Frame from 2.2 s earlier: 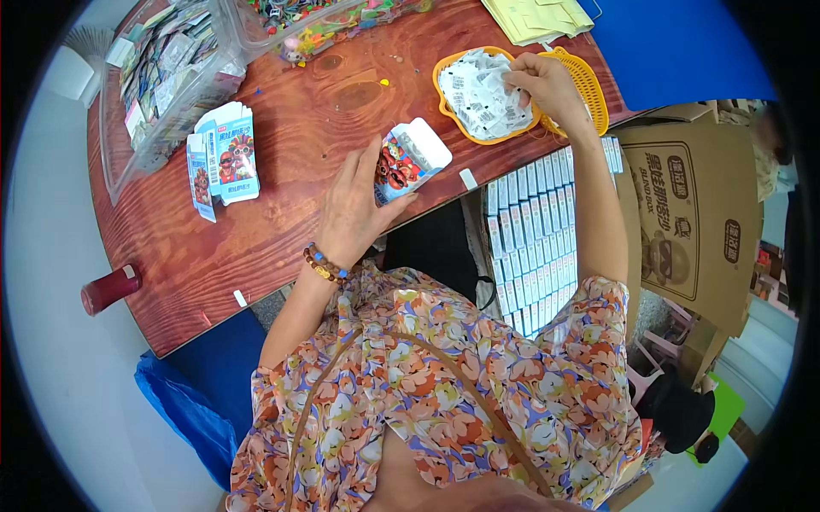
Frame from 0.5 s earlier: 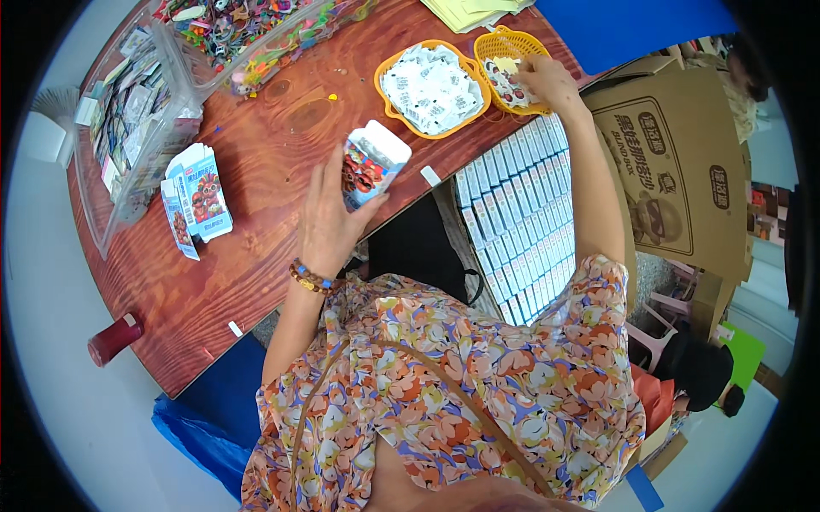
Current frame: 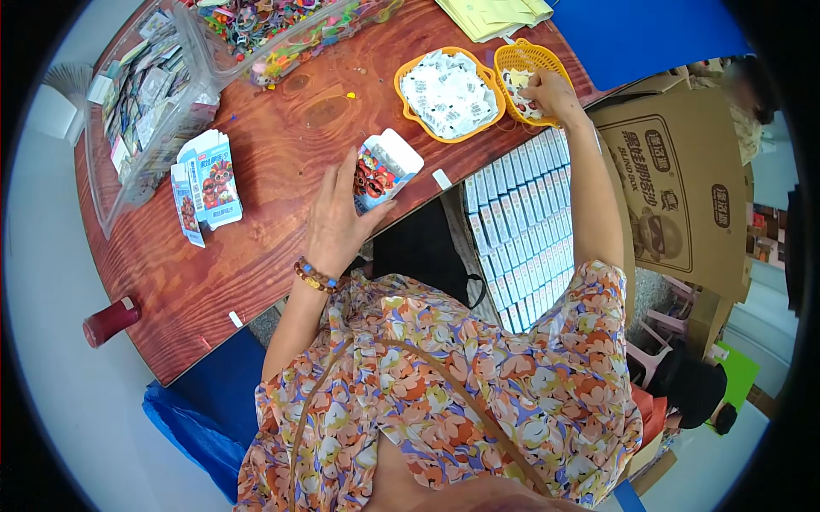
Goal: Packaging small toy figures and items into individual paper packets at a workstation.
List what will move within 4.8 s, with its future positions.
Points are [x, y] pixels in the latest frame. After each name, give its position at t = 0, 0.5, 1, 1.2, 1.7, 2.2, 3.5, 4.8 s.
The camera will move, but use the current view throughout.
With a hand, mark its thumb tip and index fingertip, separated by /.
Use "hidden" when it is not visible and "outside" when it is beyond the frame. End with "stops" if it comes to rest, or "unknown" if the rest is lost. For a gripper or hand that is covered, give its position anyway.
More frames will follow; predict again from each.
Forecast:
blue cartoon paper box: [383, 170] [383, 160] [344, 164] [336, 150] [323, 152] [318, 156] [333, 206] [344, 218]
small cartoon sticker card: [521, 84] [424, 132] hidden hidden hidden hidden hidden hidden
left hand: [386, 201]/[354, 147] [386, 197]/[348, 142] [361, 192]/[312, 148] [356, 179]/[298, 140] [346, 180]/[286, 146] [344, 183]/[286, 150] [323, 203]/[314, 175] [338, 217]/[307, 188]
right hand: [521, 91]/[534, 92] [433, 115]/[434, 113] [362, 142]/[360, 134] [372, 154]/[367, 132] [330, 179]/[336, 141] [333, 178]/[310, 142] [344, 176]/[330, 166] [346, 187]/[332, 184]

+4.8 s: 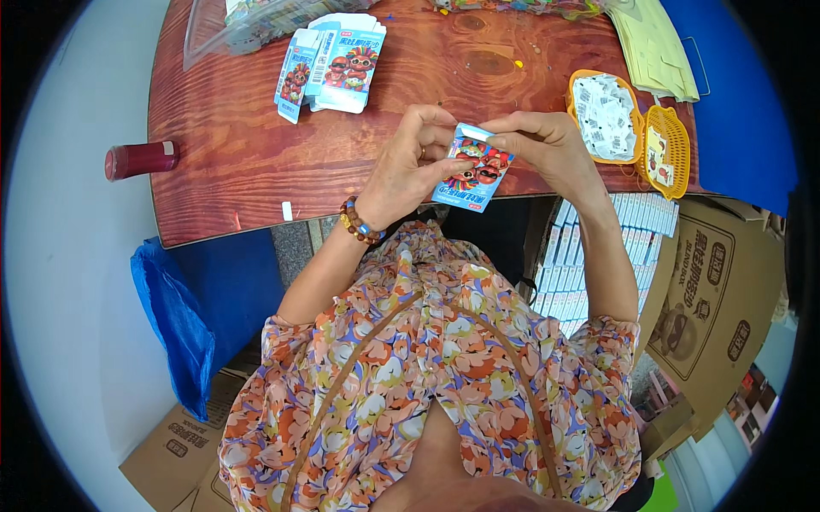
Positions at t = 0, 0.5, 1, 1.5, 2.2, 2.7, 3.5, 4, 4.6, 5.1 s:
blue cartoon paper box: [473, 168] [474, 172] [483, 178] [497, 178] [649, 246] hidden hidden hidden hidden hidden
blue cartoon paper box: [346, 67] [346, 67] [346, 67] [346, 67] [346, 67] [353, 64] [448, 128] [437, 115] [448, 113] [444, 142]
left hand: [466, 164]/[449, 121] [464, 162]/[449, 117] [476, 166]/[478, 137] [480, 174]/[489, 146] [427, 166]/[436, 131] [334, 77]/[282, 51] [436, 175]/[403, 91] [442, 160]/[409, 102] [459, 148]/[419, 105] [438, 152]/[418, 98]
right hand: [494, 141]/[479, 130] [499, 154]/[486, 136] [514, 166]/[508, 138] [505, 186]/[498, 165] [652, 245]/[653, 245] [651, 249]/[653, 238] [482, 102]/[475, 64] [487, 108]/[485, 77] [471, 126]/[482, 91] [474, 126]/[464, 110]

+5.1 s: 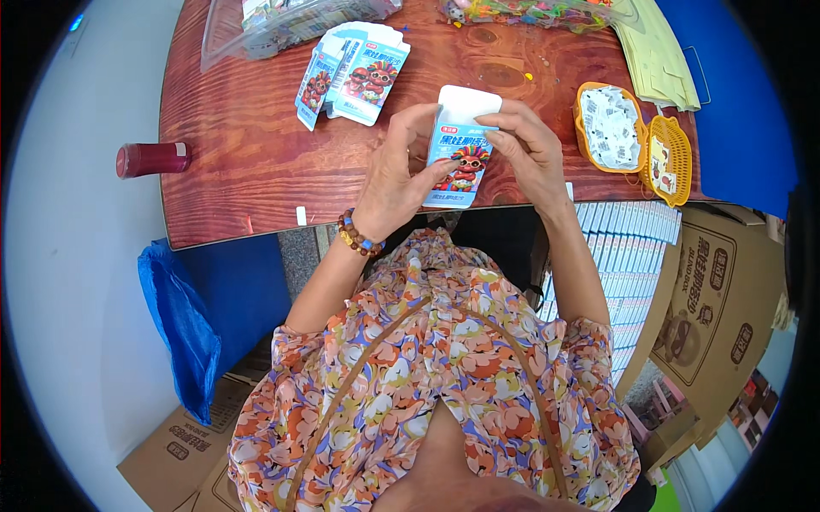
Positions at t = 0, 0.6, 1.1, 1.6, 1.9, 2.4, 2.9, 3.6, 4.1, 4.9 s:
blue cartoon paper box: [460, 151] [474, 177] [474, 186] [476, 183] [475, 185] [489, 135] [379, 120] [312, 147] [361, 98] [440, 96]
silver foil packet: hidden hidden hidden hidden hidden hidden hidden outside [347, 11] [449, 84]
left hand: [454, 161]/[436, 108] [468, 180]/[461, 130] [468, 187]/[452, 129] [476, 182]/[470, 122] [474, 182]/[474, 131] [431, 134]/[422, 89] [398, 148]/[336, 97] [350, 165]/[295, 132] [387, 131]/[326, 94] [443, 136]/[401, 71]
right hand: [488, 136]/[479, 121] [502, 129]/[492, 117] [500, 149]/[484, 136] [499, 157]/[486, 131] [506, 163]/[489, 138] [519, 109]/[505, 96] [397, 110]/[386, 110] outside outside [498, 96]/[492, 77]

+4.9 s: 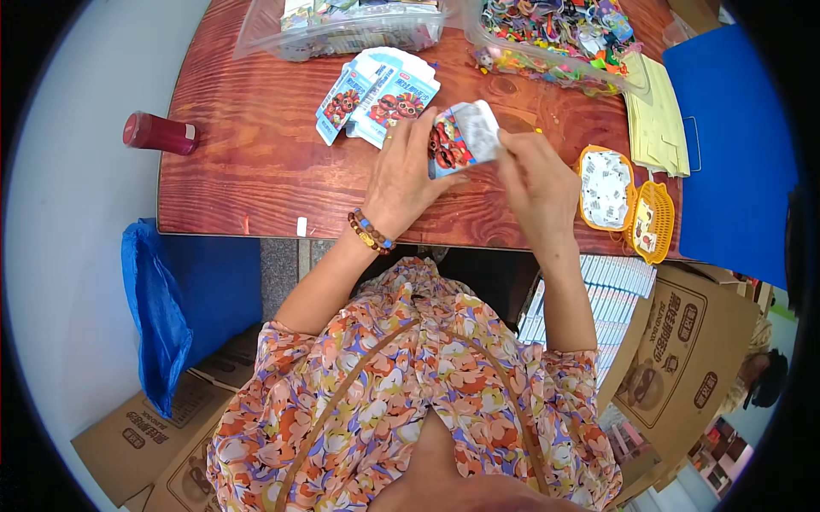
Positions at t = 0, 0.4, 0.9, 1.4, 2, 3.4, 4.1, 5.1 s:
blue cartoon paper box: [460, 140] [460, 142] [456, 163] [481, 126] [480, 103] [469, 151] [478, 164] [509, 175]
small pink toy: hidden hidden hidden hidden [523, 63] [493, 152] hidden hidden
left hand: [454, 176]/[430, 109] [457, 177]/[438, 113] [454, 197]/[436, 131] [473, 163]/[459, 92] [471, 142]/[454, 75] [464, 186]/[464, 116] [466, 195]/[460, 131] [498, 207]/[490, 144]
right hand: [515, 151]/[513, 134] [484, 162]/[480, 140] [512, 40]/[514, 40] [486, 52]/[494, 58] [525, 54]/[516, 48] [507, 159]/[493, 130] [517, 37]/[513, 35] [548, 141]/[550, 136]

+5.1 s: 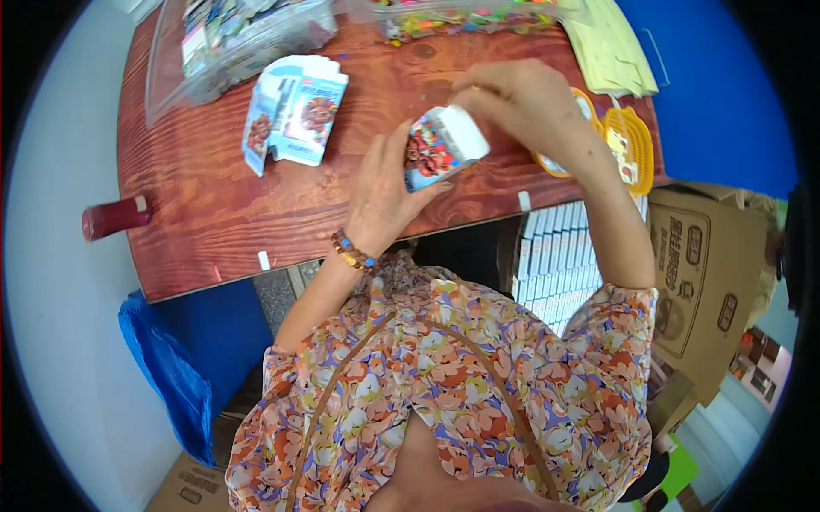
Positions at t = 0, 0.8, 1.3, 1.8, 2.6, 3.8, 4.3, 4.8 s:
blue cartoon paper box: [442, 147] [468, 177] [478, 177] [480, 163] [483, 170] [470, 170] [461, 169] [472, 167]
small white sachet: hidden hidden [567, 120] [553, 133] hidden hidden hidden hidden
left hand: [442, 184]/[409, 122] [462, 211]/[445, 148] [466, 210]/[458, 145] [470, 198]/[459, 136] [478, 205]/[462, 142] [467, 206]/[449, 141] [461, 205]/[440, 142] [466, 202]/[448, 139]
right hand: [470, 98]/[473, 91] [568, 124]/[566, 118] [572, 129]/[570, 120] [562, 141]/[556, 127] [613, 139]/[617, 131] [630, 136]/[631, 138] [605, 136]/[609, 140] [620, 130]/[621, 126]

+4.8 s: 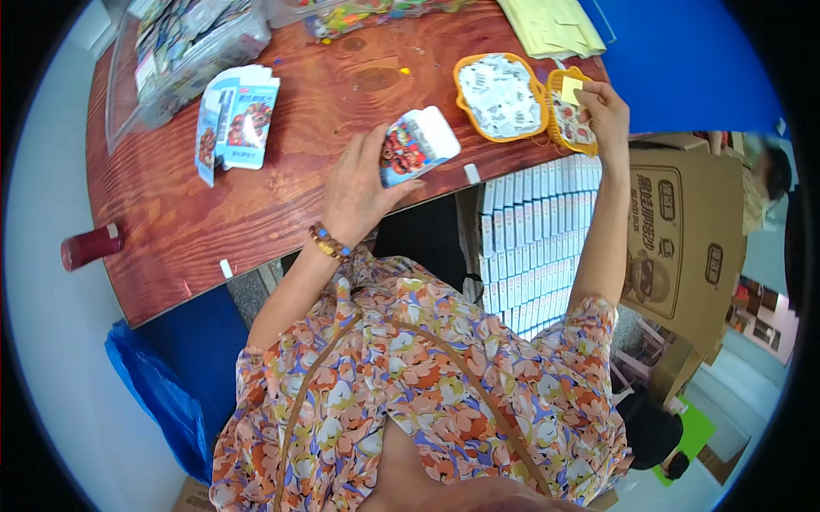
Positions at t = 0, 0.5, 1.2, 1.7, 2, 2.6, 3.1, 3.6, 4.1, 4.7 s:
blue cartoon paper box: [416, 146] [393, 145] [371, 129] [362, 161] [364, 178] [366, 196] [373, 199] [388, 196] [392, 192] [612, 214]
left hand: [415, 182]/[388, 121] [405, 178]/[368, 119] [383, 162]/[339, 116] [348, 169]/[331, 126] [348, 181]/[345, 148] [355, 192]/[351, 159] [365, 190]/[341, 154] [374, 190]/[370, 159] [380, 188]/[380, 163] [349, 206]/[347, 167]
right hand: [571, 94]/[572, 89] [415, 121]/[412, 103] [377, 150]/[382, 117] [385, 152]/[376, 133] [386, 162]/[376, 141] [385, 160]/[369, 153] [392, 171]/[372, 157] [407, 183]/[392, 158] [416, 200]/[405, 181] [616, 211]/[624, 219]

